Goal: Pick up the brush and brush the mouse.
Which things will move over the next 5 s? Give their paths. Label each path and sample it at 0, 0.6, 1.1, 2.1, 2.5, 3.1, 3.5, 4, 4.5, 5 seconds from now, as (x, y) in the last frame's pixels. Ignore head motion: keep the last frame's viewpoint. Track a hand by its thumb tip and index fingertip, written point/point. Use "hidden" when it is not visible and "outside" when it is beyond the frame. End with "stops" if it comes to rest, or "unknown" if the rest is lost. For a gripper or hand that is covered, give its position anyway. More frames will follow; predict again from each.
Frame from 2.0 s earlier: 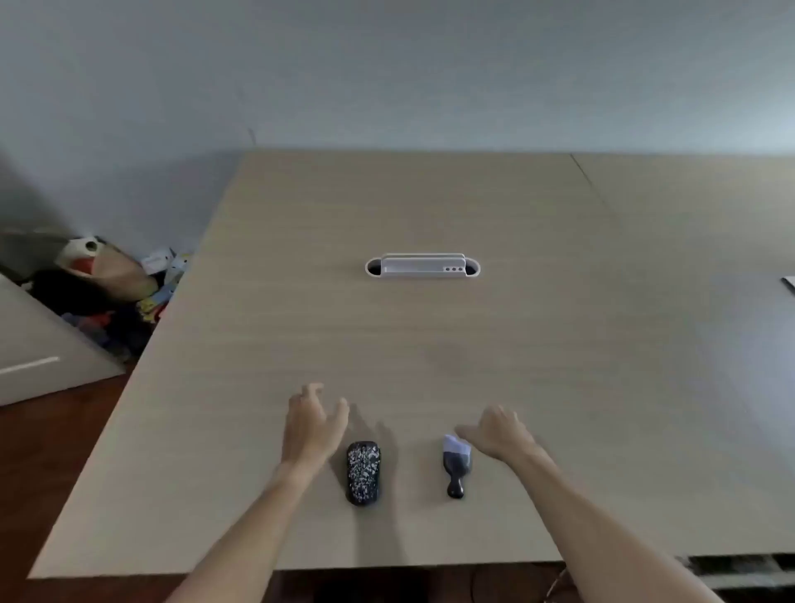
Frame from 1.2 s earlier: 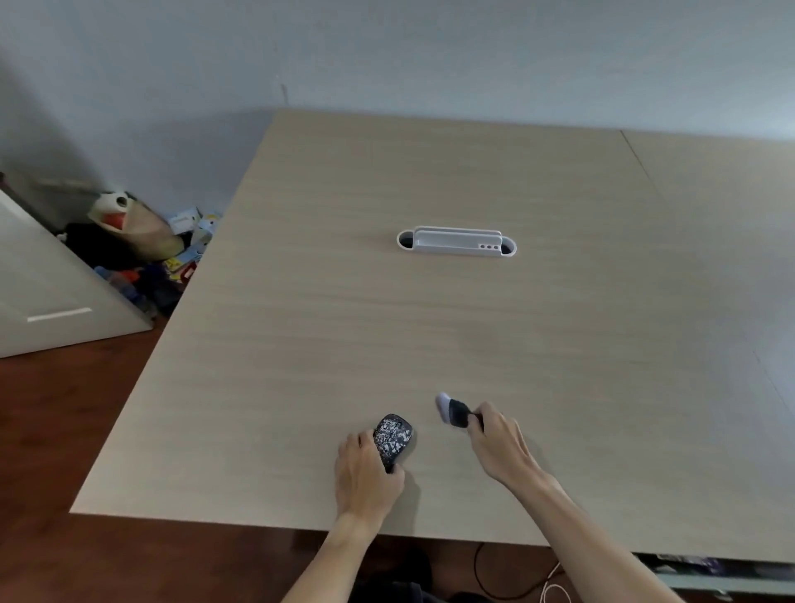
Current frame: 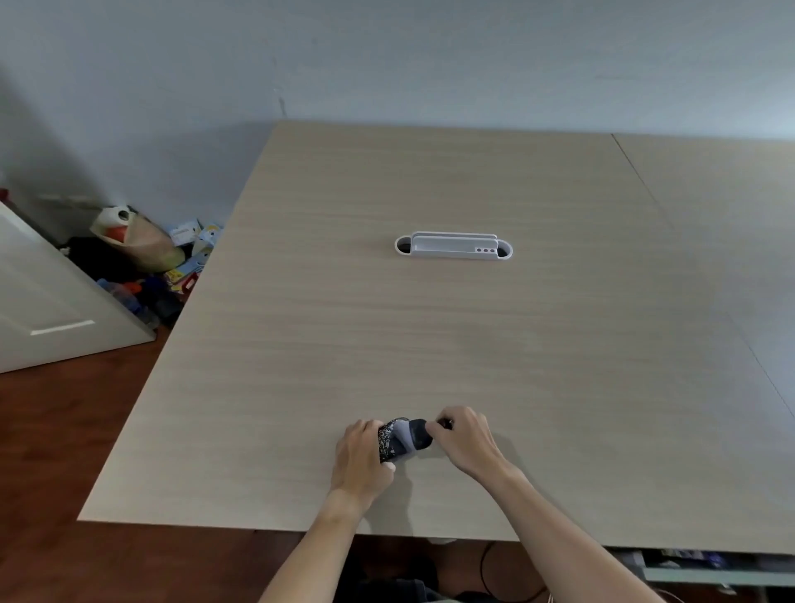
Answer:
small black-handled brush with pale bristles: (422, 433) (436, 438) (438, 425) (424, 452) (432, 445) (436, 433) (427, 441) (435, 433) (431, 429) (421, 438)
left hand: (384, 462)/(383, 433) (381, 462)/(389, 437) (381, 461)/(390, 435) (380, 465)/(391, 436) (378, 464)/(392, 437) (375, 438)/(401, 430) (369, 433)/(407, 432) (387, 456)/(355, 423) (412, 459)/(376, 443) (396, 466)/(388, 440)
right hand: (435, 426)/(441, 440) (449, 430)/(462, 444) (452, 422)/(463, 430) (438, 442)/(445, 455) (445, 438)/(449, 451) (448, 426)/(464, 442) (437, 434)/(448, 449) (448, 425)/(455, 443) (444, 422)/(449, 437) (435, 429)/(441, 442)

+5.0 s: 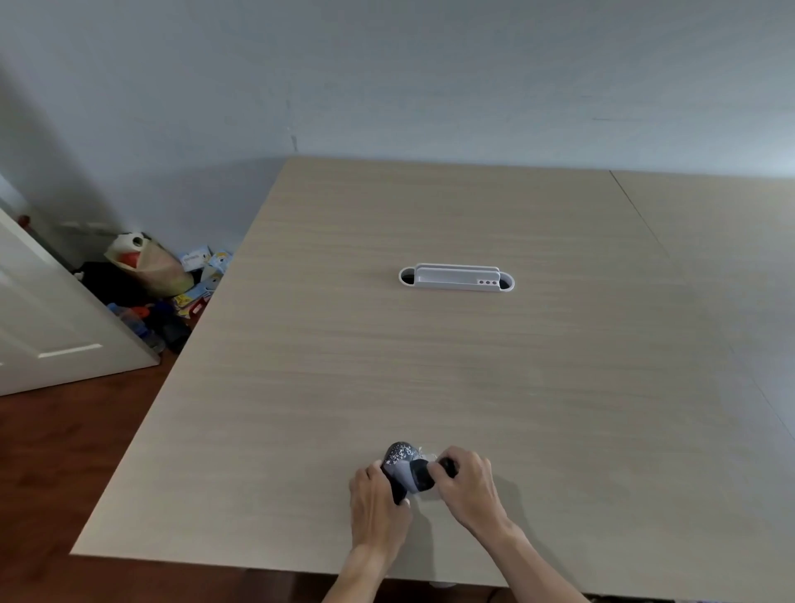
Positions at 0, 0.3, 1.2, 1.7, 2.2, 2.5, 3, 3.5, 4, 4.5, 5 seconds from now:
small black-handled brush with pale bristles: (422, 474) (430, 471) (424, 476) (434, 471) (427, 459) (438, 451) (439, 479) (433, 479) (448, 452) (443, 433) (430, 461)
left hand: (396, 503)/(388, 475) (391, 500)/(390, 476) (390, 492)/(397, 477) (393, 493)/(395, 471) (395, 490)/(392, 473) (394, 495)/(393, 466) (401, 507)/(397, 468) (403, 506)/(396, 464) (399, 506)/(394, 480) (397, 503)/(398, 460) (401, 504)/(389, 446)
right hand: (436, 465)/(442, 478) (443, 461)/(449, 474) (436, 466)/(447, 483) (449, 464)/(462, 488) (440, 451)/(456, 470) (455, 444)/(457, 466) (455, 477)/(456, 485) (446, 471)/(450, 484) (458, 439)/(462, 457) (451, 427)/(451, 440) (443, 456)/(441, 462)

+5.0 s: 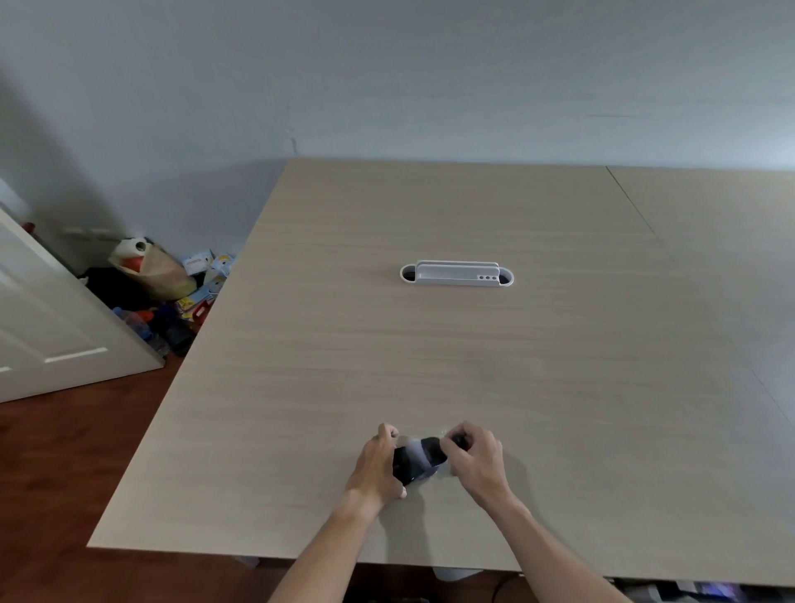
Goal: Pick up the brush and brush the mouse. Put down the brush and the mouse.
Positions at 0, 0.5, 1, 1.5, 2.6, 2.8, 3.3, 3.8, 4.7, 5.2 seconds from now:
small black-handled brush with pale bristles: (435, 450) (433, 470) (428, 427) (434, 419) (434, 445) (446, 431) (421, 435) (445, 443) (483, 439) (478, 447)
left hand: (408, 493)/(394, 437) (410, 497)/(394, 440) (404, 492)/(390, 428) (395, 488)/(394, 433) (390, 488)/(404, 451) (393, 486)/(399, 450) (392, 479)/(390, 450) (391, 480)/(387, 455) (401, 482)/(382, 446) (369, 467)/(405, 438)
right hand: (448, 445)/(446, 451) (444, 461)/(448, 468) (432, 419)/(440, 420) (442, 408)/(448, 417) (443, 433)/(445, 442) (454, 426)/(455, 436) (427, 427)/(430, 436) (454, 434)/(455, 442) (486, 448)/(490, 454) (486, 456)/(487, 463)

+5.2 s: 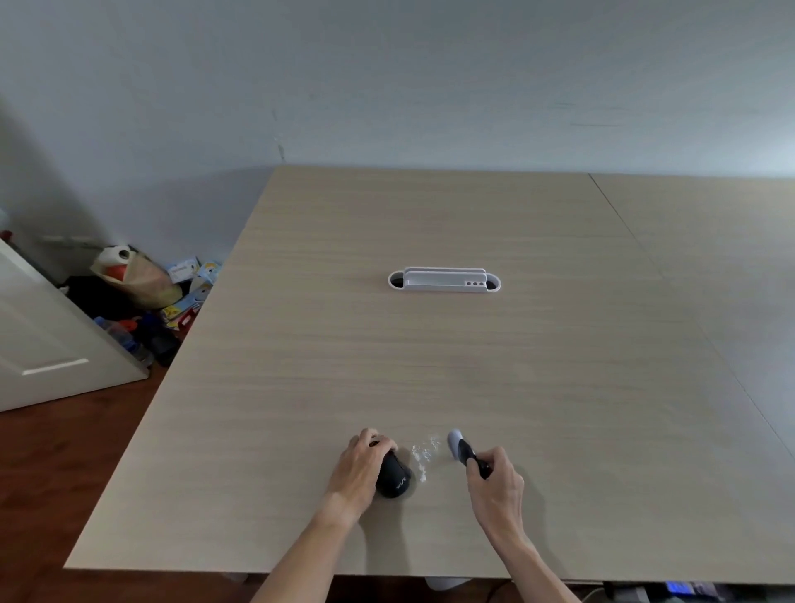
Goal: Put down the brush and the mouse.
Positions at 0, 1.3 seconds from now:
small black-handled brush with pale bristles: (467, 454) (473, 472)
left hand: (358, 477)/(394, 446) (377, 502)/(361, 435)
right hand: (475, 463)/(475, 470) (457, 482)/(482, 489)

